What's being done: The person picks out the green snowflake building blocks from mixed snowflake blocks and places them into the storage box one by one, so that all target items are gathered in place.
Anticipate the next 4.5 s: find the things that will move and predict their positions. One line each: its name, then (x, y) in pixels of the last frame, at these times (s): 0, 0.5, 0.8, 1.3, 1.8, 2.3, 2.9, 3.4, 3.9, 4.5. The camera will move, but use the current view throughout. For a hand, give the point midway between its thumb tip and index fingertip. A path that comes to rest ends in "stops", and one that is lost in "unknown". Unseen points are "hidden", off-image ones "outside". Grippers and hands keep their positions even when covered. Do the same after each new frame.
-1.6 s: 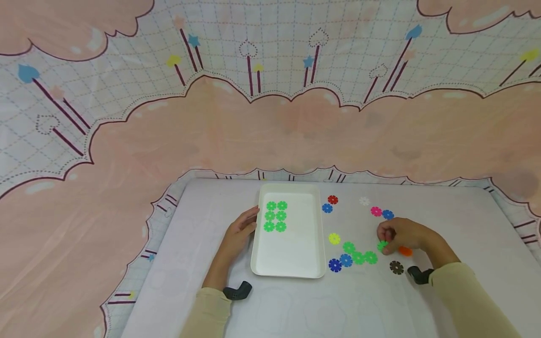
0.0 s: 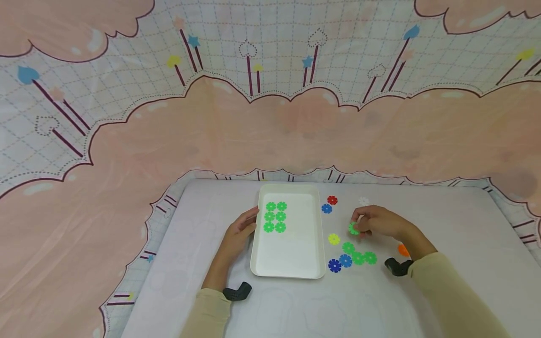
green snowflake block: (354, 229) (330, 225) (316, 222) (293, 220) (277, 227) (270, 234) (269, 237) stops
right hand: (345, 226) (322, 223) (308, 221) (287, 221) (272, 225) (267, 231) (265, 234) stops

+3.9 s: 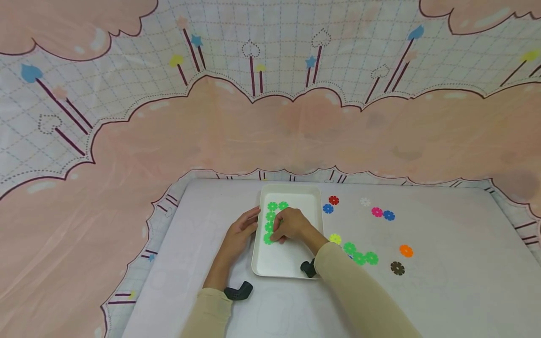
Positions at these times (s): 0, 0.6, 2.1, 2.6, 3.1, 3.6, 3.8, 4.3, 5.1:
right hand: (267, 235) (267, 235) (274, 225) (291, 219) (311, 218) (329, 232) (335, 237) (342, 244) (343, 245)

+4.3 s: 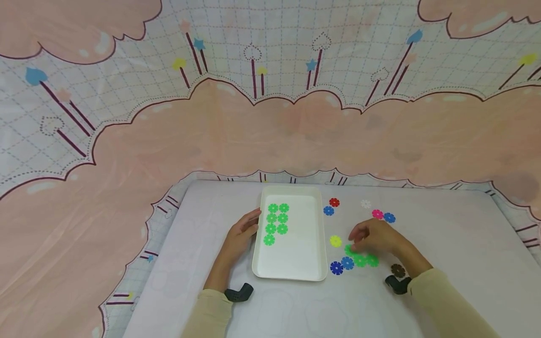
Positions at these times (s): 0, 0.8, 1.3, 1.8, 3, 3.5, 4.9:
green snowflake block: (350, 250) (351, 247) (349, 238) (349, 238) (345, 232) (332, 222) (284, 231)
right hand: (343, 246) (344, 248) (344, 239) (344, 238) (339, 231) (326, 221) (281, 230)

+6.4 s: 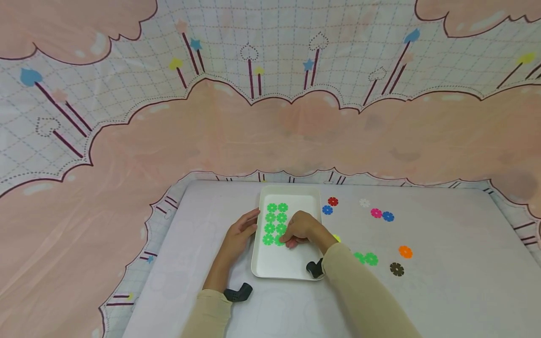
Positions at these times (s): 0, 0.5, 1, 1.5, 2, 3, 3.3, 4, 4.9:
right hand: (278, 239) (278, 239) (279, 239) (280, 239) (278, 239) (301, 218) (319, 219) (354, 233) (365, 252)

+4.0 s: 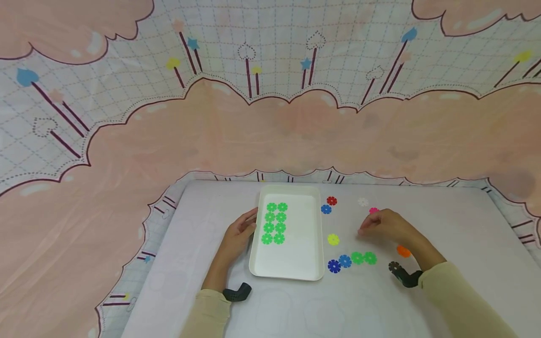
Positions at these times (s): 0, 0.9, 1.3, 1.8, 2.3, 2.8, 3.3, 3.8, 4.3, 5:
green snowflake block: (369, 257) (369, 257) (370, 258) (370, 256) (371, 255) (372, 254) (370, 251) (369, 252) (363, 246) (334, 237)
right hand: (353, 232) (363, 251) (363, 253) (363, 253) (365, 253) (366, 252) (365, 249) (363, 250) (356, 243) (328, 234)

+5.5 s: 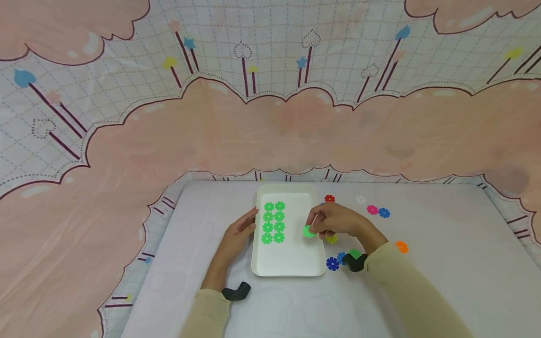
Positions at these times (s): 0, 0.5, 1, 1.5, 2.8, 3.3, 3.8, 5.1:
green snowflake block: (309, 231) (287, 233) (273, 241) (268, 247) stops
right hand: (302, 229) (283, 231) (269, 238) (264, 243) (263, 245) (263, 245) (263, 244) (310, 226)

